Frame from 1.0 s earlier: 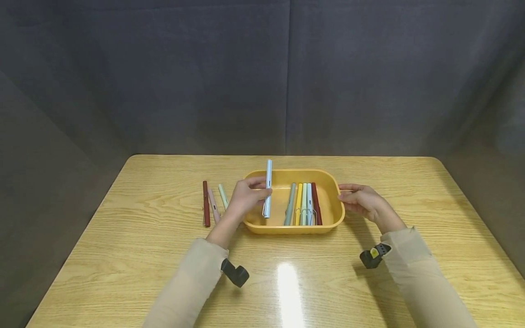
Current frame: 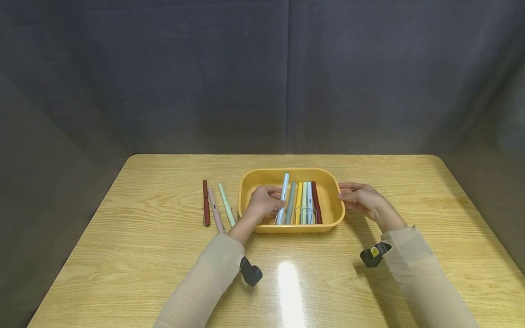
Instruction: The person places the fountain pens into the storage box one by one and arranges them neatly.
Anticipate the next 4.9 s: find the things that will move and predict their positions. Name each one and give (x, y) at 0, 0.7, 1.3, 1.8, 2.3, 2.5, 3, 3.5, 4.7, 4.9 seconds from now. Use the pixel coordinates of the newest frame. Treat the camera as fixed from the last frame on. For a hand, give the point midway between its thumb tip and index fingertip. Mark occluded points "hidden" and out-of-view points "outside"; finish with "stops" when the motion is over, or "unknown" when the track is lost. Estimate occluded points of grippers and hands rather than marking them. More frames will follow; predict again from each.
left hand: (285, 197) (284, 199) (287, 201) (288, 201) (288, 201) (288, 201) (287, 200) (282, 185) (207, 177) (205, 182)

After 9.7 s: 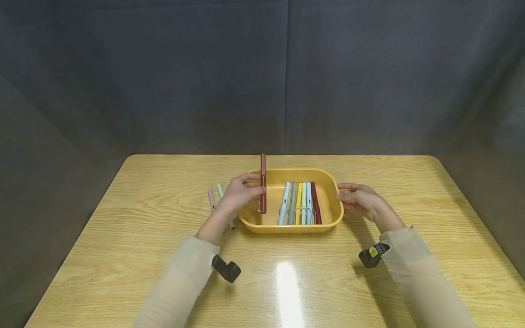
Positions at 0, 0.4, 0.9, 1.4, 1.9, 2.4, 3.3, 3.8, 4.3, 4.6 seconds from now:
dark red fountain pen: (263, 183) (272, 189) (275, 194) (275, 198) (276, 200) stops
left hand: (265, 182) (273, 188) (276, 193) (276, 198) (277, 201) (278, 202) (278, 203) (274, 190) (251, 174) (233, 171)

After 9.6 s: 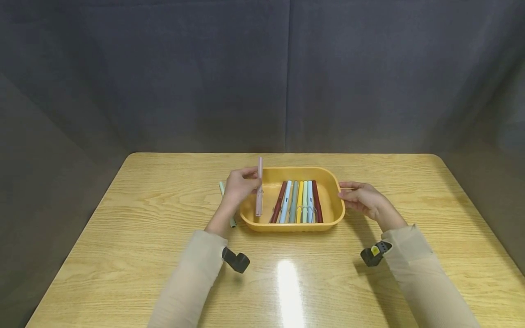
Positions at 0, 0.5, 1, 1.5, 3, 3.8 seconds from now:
dusty pink fountain pen: (259, 186) (268, 194) (270, 198) (272, 200) stops
left hand: (262, 174) (270, 182) (272, 187) (274, 191) (276, 184) (245, 165)

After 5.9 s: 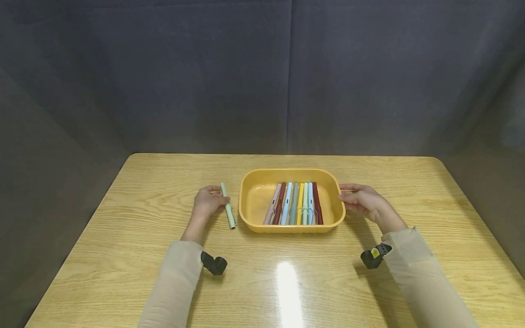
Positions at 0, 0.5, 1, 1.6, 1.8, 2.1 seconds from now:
pale green fountain pen: (227, 205) (227, 206) (225, 204) (222, 196) (222, 186) (225, 178)
left hand: (228, 192) (230, 194) (228, 195) (225, 184) (225, 176) (228, 168)

